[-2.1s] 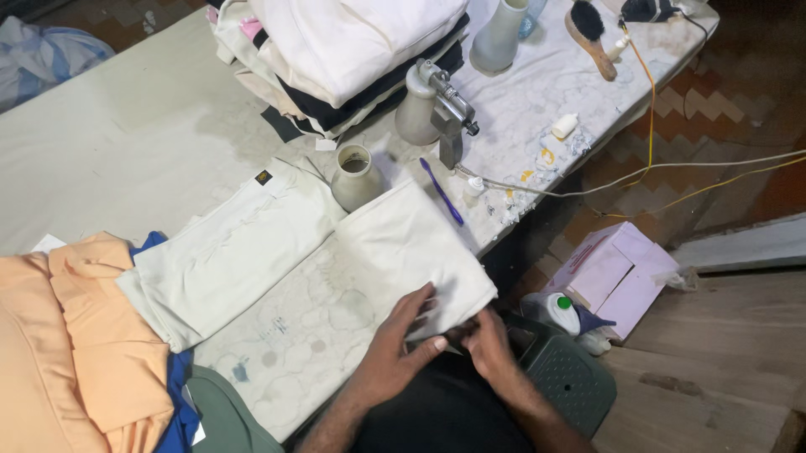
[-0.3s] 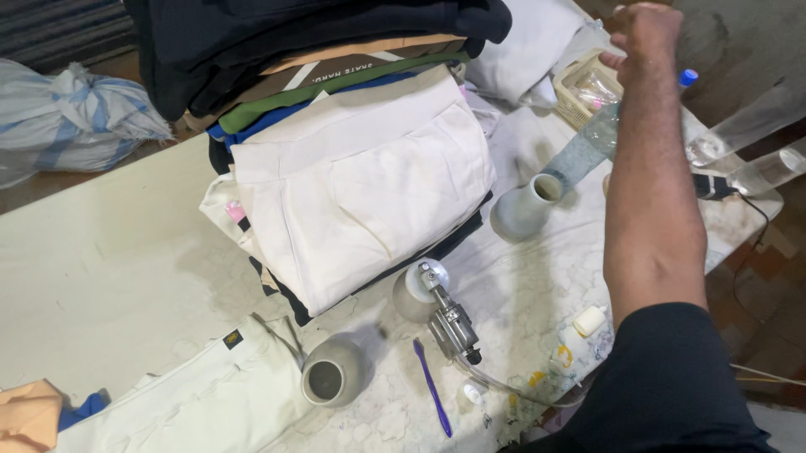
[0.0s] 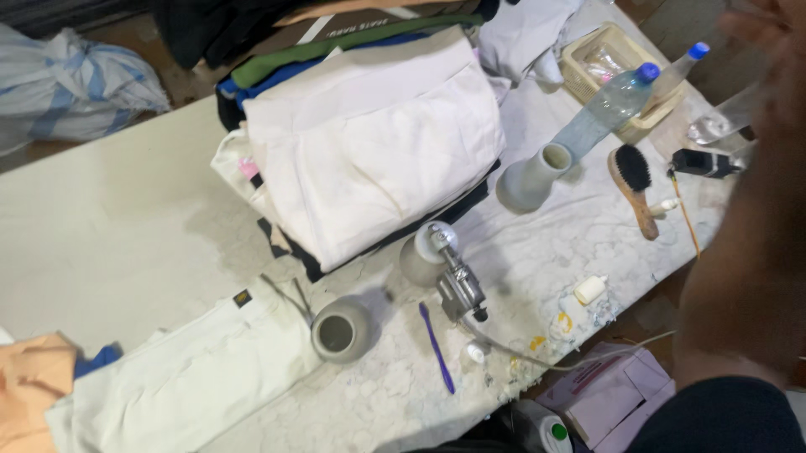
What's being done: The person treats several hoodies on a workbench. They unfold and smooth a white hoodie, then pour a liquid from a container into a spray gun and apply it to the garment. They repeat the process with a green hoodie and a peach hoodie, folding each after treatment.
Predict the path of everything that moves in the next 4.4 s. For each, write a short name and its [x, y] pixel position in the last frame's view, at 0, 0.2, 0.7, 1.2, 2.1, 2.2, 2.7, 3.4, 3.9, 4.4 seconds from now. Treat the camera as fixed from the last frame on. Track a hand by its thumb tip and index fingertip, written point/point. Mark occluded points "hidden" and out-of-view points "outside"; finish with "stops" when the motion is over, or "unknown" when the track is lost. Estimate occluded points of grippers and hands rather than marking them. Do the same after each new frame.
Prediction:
white ORDZ logo sweatshirt: [189, 377] [189, 377] [189, 377] [212, 367] [256, 434] [257, 437] [253, 430] [237, 446] outside outside
right hand: outside [650, 349]/[614, 289] outside/[324, 450] [340, 441]/[337, 437] [385, 449]/[393, 424] outside/[396, 425] outside/[342, 424] outside/[189, 414] [380, 333]/[356, 295] [449, 334]/[421, 286]

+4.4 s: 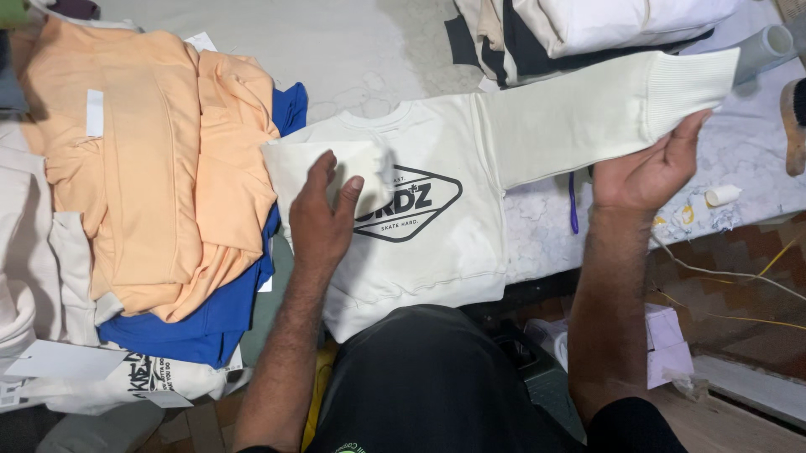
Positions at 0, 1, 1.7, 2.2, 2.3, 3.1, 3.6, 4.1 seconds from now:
white ORDZ logo sweatshirt: [403, 211] [389, 228] [385, 212] [387, 209] [391, 211] [414, 235] stops
left hand: [351, 187]/[325, 163] [323, 326]/[319, 320] [311, 232]/[287, 201] [301, 271]/[299, 249] [294, 269]/[295, 251] [341, 266]/[304, 239] [372, 270]/[353, 242] [417, 227]/[424, 193]
right hand: [703, 117]/[683, 72] [500, 273]/[499, 265] [469, 207]/[482, 173] [484, 241]/[477, 221] [496, 234]/[491, 218] [495, 239]/[516, 202] [448, 232]/[453, 222] [443, 229]/[452, 222]

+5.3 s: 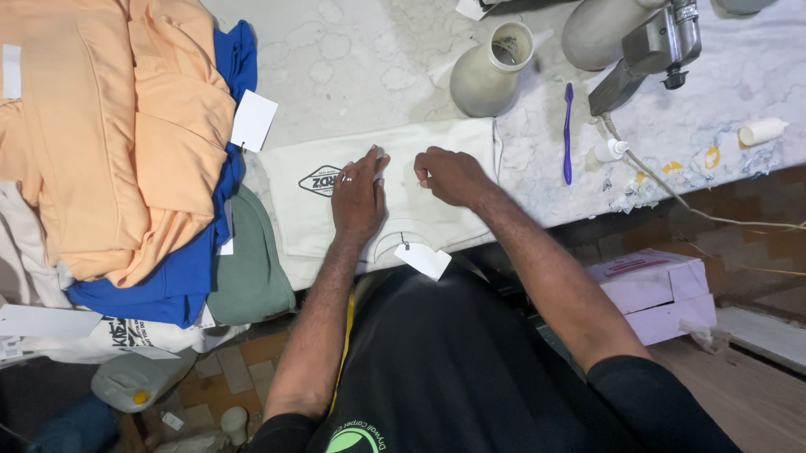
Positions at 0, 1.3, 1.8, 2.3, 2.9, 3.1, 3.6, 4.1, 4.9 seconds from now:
white ORDZ logo sweatshirt: [390, 191] [389, 187] [395, 193] [384, 273] [478, 171] [471, 141] [481, 144] [485, 142] [480, 170]
metal spray gun with plastic tank: [636, 44] [636, 44] [636, 44] [636, 44] [636, 44] [636, 44] [636, 44] [664, 44] [630, 226]
left hand: [380, 181]/[375, 143] [370, 240]/[364, 226] [410, 256]/[408, 247] [397, 262]/[438, 213] [451, 91]/[451, 101] [447, 48]/[445, 58] [514, 93]/[476, 34] [532, 86]/[472, 12] [513, 113]/[491, 56]
right hand: [425, 183]/[426, 178] [467, 242]/[465, 235] [410, 219]/[423, 183] [457, 254]/[415, 224] [545, 86]/[519, 84] [530, 19]/[513, 31] [604, 114]/[615, 110] [632, 89]/[644, 80] [596, 274]/[608, 258]

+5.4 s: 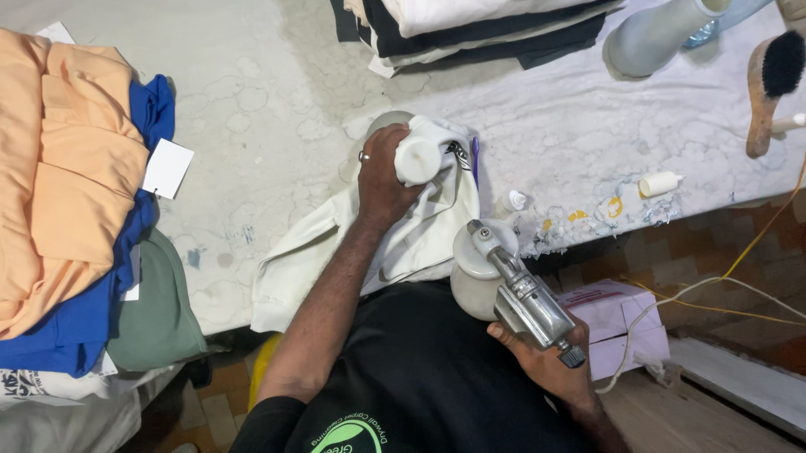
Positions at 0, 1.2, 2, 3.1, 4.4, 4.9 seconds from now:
metal spray gun with plastic tank: [510, 287] [502, 285] [497, 278] [497, 279] [490, 278] [488, 277]
right hand: [489, 332]/[505, 312] [477, 331]/[493, 311] [476, 325]/[495, 302] [474, 324]/[493, 302] [468, 323]/[491, 296] [467, 324]/[489, 290]

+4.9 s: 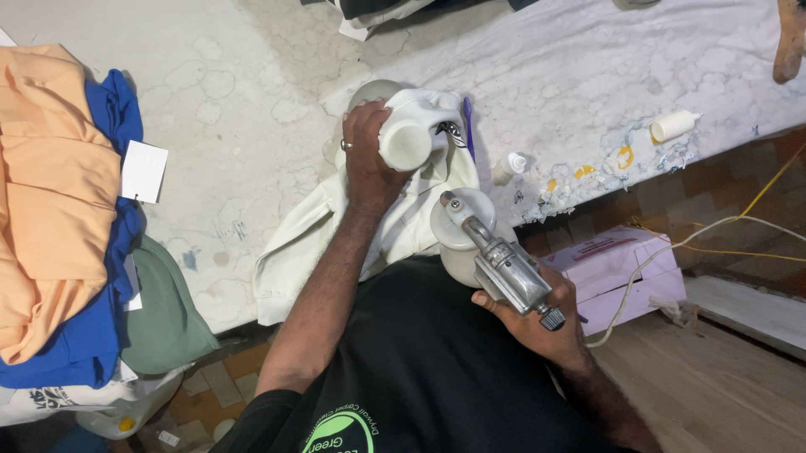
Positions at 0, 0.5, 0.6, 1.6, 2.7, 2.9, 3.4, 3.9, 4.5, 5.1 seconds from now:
white ORDZ logo sweatshirt: [397, 211] [397, 212] [397, 212] [397, 210] [397, 208] [396, 208] [396, 208] [398, 208] [397, 208] [383, 191]
metal spray gun with plastic tank: [491, 253] [492, 252] [491, 252] [483, 244] [487, 242] [486, 242] [485, 242] [485, 243] [484, 242] [559, 233]
left hand: [429, 154]/[387, 112] [429, 152]/[386, 111] [429, 152]/[386, 111] [429, 154]/[386, 110] [429, 154]/[384, 108] [429, 154]/[383, 108] [429, 153]/[383, 108] [429, 153]/[383, 107] [428, 151]/[382, 107] [402, 131]/[344, 66]
right hand: [474, 300]/[495, 262] [474, 298]/[497, 257] [474, 297]/[498, 258] [469, 292]/[493, 255] [470, 287]/[489, 251] [470, 289]/[490, 254] [469, 288]/[490, 254] [468, 289]/[491, 255] [468, 288]/[490, 251] [536, 287]/[540, 265]

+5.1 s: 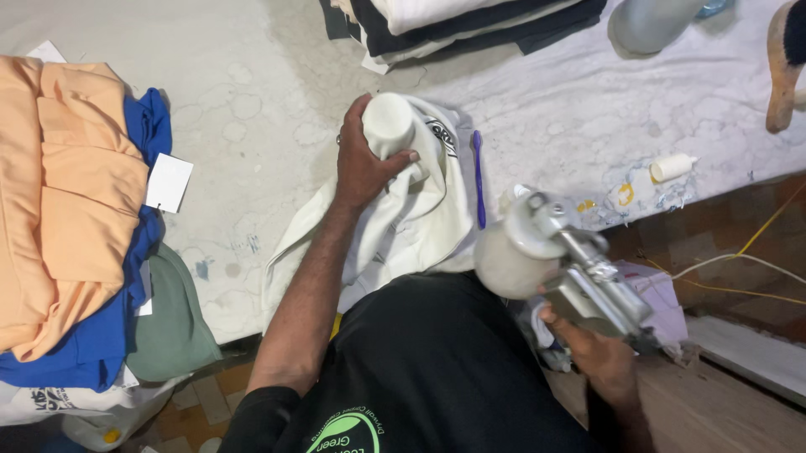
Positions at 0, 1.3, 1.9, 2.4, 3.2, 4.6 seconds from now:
white ORDZ logo sweatshirt: [393, 214] [395, 221] [392, 223] [297, 340] [235, 358] [319, 257]
metal spray gun with plastic tank: [560, 264] [591, 93] stops
left hand: [415, 159]/[365, 98] [339, 271]/[335, 243] [359, 268]/[340, 231] [151, 415]/[144, 404] [16, 353]/outside [264, 312]/[268, 281]
right hand: [538, 315]/[542, 294] [527, 227]/[526, 201] [470, 180]/[456, 162] [455, 357]/[465, 351] [438, 342]/[460, 306] [481, 268]/[487, 260]

